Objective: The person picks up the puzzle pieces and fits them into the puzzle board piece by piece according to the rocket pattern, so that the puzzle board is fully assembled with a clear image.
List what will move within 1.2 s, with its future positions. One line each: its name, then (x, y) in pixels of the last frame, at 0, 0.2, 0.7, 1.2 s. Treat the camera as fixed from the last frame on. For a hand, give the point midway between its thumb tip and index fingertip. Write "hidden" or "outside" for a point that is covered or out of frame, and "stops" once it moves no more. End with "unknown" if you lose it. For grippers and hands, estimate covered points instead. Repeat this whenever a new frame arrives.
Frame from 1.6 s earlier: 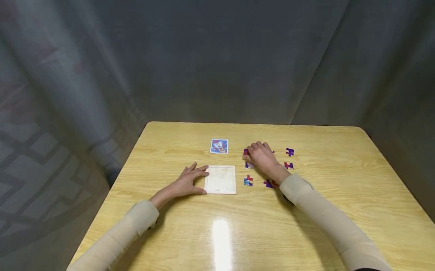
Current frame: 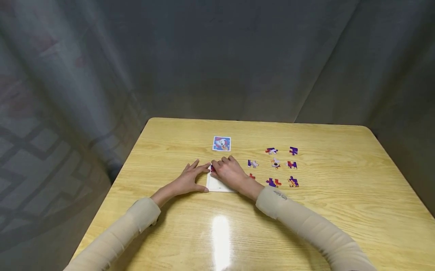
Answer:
right hand: (213, 169) (215, 170) (217, 171) (224, 166)

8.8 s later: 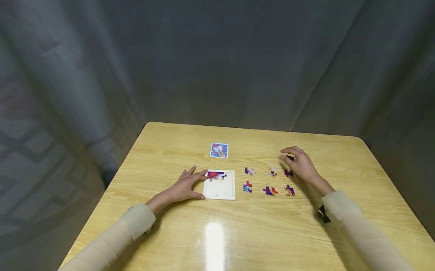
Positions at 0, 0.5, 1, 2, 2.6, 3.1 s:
right hand: (284, 155) (297, 161) (296, 161) (295, 162) (294, 163) (289, 160)

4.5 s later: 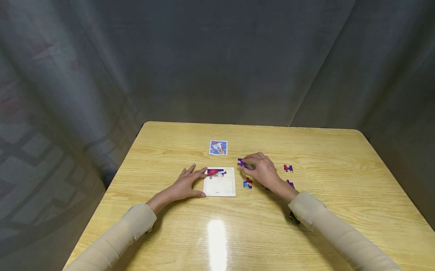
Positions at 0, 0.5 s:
dark purple corner puzzle piece: (242, 163) (232, 168)
right hand: (244, 166) (234, 172)

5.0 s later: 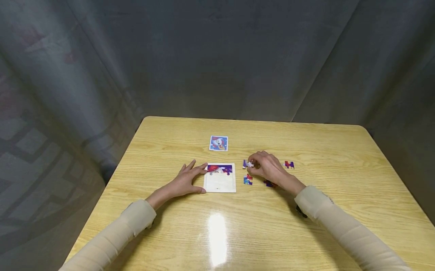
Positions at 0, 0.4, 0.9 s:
white puzzle piece with purple edge: (248, 164) (243, 168) (232, 172)
right hand: (251, 167) (246, 170) (234, 175)

